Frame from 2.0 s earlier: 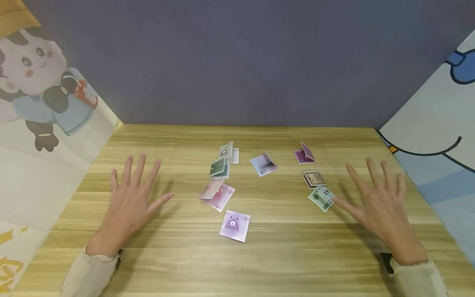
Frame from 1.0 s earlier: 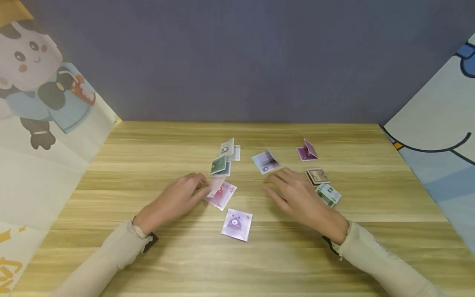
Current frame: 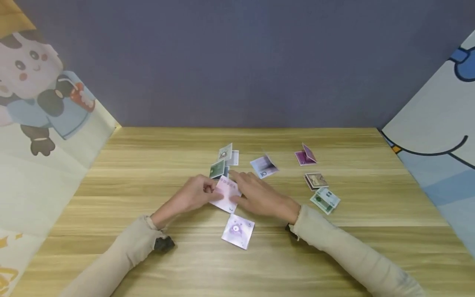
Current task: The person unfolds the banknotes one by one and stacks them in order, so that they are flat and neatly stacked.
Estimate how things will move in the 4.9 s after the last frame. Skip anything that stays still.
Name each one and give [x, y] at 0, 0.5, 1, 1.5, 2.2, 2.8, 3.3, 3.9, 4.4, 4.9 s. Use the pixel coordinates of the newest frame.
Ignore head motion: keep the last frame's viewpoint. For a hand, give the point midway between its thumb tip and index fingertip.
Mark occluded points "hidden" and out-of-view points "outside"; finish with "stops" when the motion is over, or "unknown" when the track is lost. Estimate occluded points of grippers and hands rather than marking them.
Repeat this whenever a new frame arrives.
pink 100 banknote: [226, 194] [235, 186] [246, 178] [251, 189] [249, 190] [253, 187] [255, 185] [258, 195] [258, 200] [259, 201]
left hand: [217, 199] [228, 190] [234, 178] [247, 180] [239, 186] [230, 183] [227, 185] [230, 196] [231, 201] [233, 202]
right hand: [231, 186] [239, 178] [255, 178] [257, 185] [262, 181] [279, 180] [286, 181] [286, 189] [282, 194] [283, 196]

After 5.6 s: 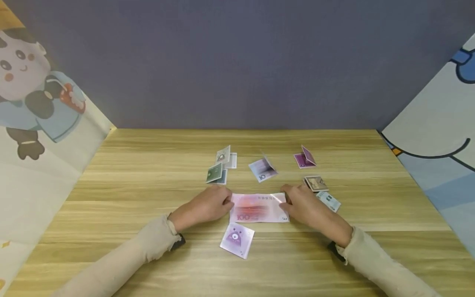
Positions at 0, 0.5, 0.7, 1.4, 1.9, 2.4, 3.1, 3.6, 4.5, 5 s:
pale blue 10 banknote: [263, 169] [263, 169] [263, 169] [260, 169] [260, 171] [256, 166] [252, 168] [254, 178] [251, 189] [253, 189]
left hand: [230, 208] [230, 208] [230, 209] [233, 197] [239, 191] [239, 170] [241, 172] [244, 181] [240, 187] [238, 189]
right hand: [283, 202] [283, 196] [288, 180] [270, 168] [270, 173] [264, 170] [262, 165] [259, 168] [262, 182] [273, 188]

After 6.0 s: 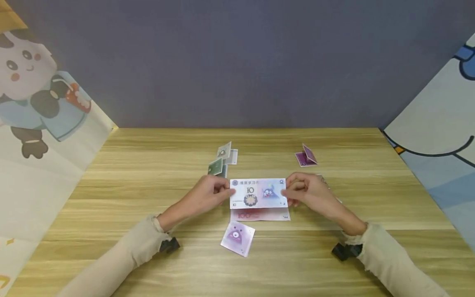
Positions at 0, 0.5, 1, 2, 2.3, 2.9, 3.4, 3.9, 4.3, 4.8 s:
pale blue 10 banknote: [258, 193] [259, 200] [258, 203] [258, 204] [262, 210] stops
light purple 5 banknote: [237, 238] [237, 238] [237, 238] [237, 238] [237, 238] [237, 243] [235, 250] [244, 226] [250, 205] [254, 198]
left hand: [232, 198] [232, 203] [234, 207] [234, 209] [232, 213] [227, 219] [226, 220] [239, 214] [242, 212] [238, 192]
right hand: [286, 193] [284, 200] [284, 203] [279, 205] [265, 217] [250, 241] [248, 243] [256, 218] [262, 198] [265, 195]

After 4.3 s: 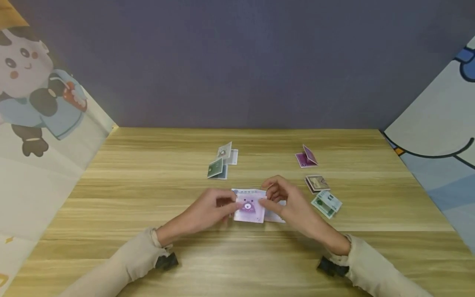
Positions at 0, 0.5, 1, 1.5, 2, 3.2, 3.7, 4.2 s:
light purple 5 banknote: [250, 205] [254, 198] [252, 198] [254, 209] [288, 270] [265, 213] [260, 201] [258, 206]
left hand: [242, 213] [238, 192] [251, 184] [256, 188] [251, 201] [256, 217] [255, 208] [249, 199]
right hand: [262, 199] [266, 196] [259, 191] [258, 191] [261, 237] [264, 201] [262, 190] [258, 198]

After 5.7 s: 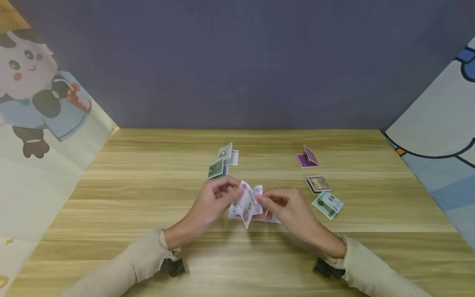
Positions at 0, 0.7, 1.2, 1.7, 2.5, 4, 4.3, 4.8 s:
light purple 5 banknote: [248, 203] [255, 189] [257, 193] [257, 203] stops
left hand: [244, 192] [231, 184] [236, 192] [236, 199] [241, 206] [246, 214] stops
right hand: [258, 202] [282, 194] [284, 200] [283, 208] [273, 202] [271, 214] [274, 210] [298, 192]

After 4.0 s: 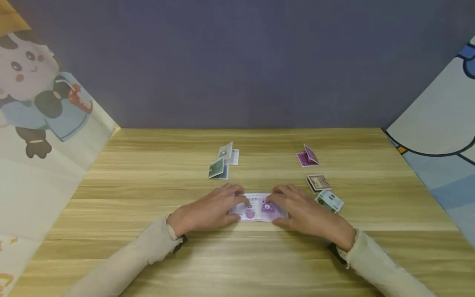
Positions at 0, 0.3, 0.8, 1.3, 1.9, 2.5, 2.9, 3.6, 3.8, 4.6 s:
pale green 2 banknote: [330, 200] [330, 200] [326, 202] [323, 204] [324, 205] [311, 195] [289, 185] [265, 183] [261, 183] [258, 187]
left hand: [246, 214] [247, 213] [247, 213] [246, 210] [244, 208] [248, 200] [252, 192] [255, 187] [252, 188] [251, 190]
right hand: [272, 214] [274, 210] [298, 192] [328, 196] [332, 193] [314, 199] [294, 191] [268, 190] [265, 189] [260, 181]

